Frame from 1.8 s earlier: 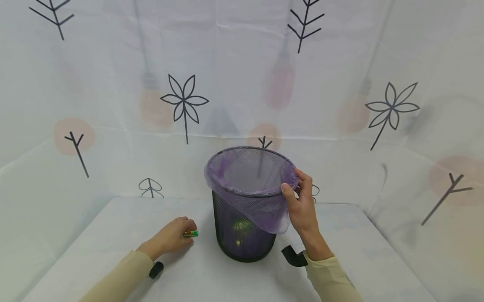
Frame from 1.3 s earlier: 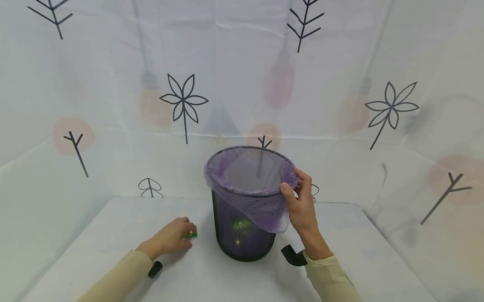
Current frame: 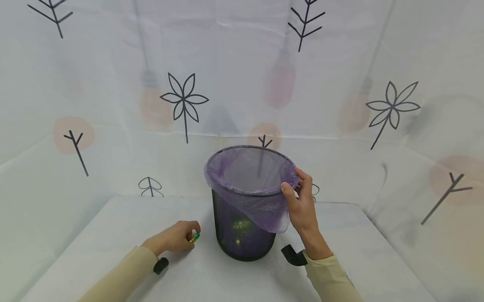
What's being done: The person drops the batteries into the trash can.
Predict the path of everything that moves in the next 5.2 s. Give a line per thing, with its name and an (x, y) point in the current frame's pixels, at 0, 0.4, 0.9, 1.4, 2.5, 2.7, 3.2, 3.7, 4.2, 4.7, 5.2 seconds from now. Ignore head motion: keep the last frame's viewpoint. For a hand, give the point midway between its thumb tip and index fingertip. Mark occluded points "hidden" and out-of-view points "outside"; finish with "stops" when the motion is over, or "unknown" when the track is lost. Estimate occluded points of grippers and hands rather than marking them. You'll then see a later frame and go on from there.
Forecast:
green and gold battery: (194, 238) (194, 238) (190, 221) (191, 185) (246, 160) (249, 164) (248, 170) (248, 188) hidden hidden hidden
left hand: (204, 241) (203, 242) (197, 225) (198, 188) (255, 163) (257, 166) (257, 171) (257, 170) (257, 172) (254, 158) (209, 167)

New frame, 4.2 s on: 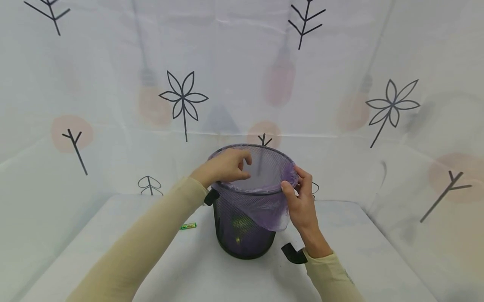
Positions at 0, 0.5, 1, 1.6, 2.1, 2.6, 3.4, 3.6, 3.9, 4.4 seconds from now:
left hand: (257, 171) (254, 157) (209, 166) (198, 215) (189, 226) (185, 231) (185, 234) (186, 234) stops

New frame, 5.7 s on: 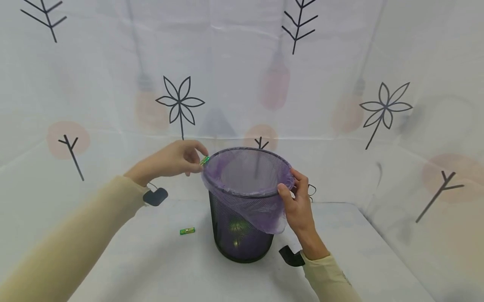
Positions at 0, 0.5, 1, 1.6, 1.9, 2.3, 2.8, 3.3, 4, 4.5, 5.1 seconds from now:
green and gold battery: (204, 160) (238, 159) (249, 172) (248, 175) hidden hidden hidden hidden hidden hidden hidden
left hand: (211, 164) (244, 162) (256, 175) (255, 177) (256, 176) (257, 172) (228, 166) (203, 188) (200, 222) (198, 230) (197, 235)

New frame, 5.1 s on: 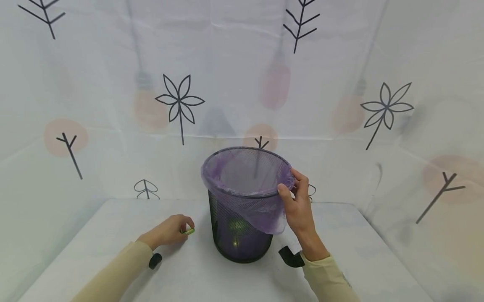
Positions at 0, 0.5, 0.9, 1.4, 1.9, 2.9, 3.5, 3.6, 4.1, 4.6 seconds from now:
green and gold battery: (188, 232) (190, 232) (191, 233) (191, 234) (187, 228) (205, 153) (242, 165) (243, 168) stops
left hand: (196, 235) (199, 235) (199, 235) (200, 237) (194, 230) (211, 156) (249, 167) (250, 169) (252, 172) (252, 173)

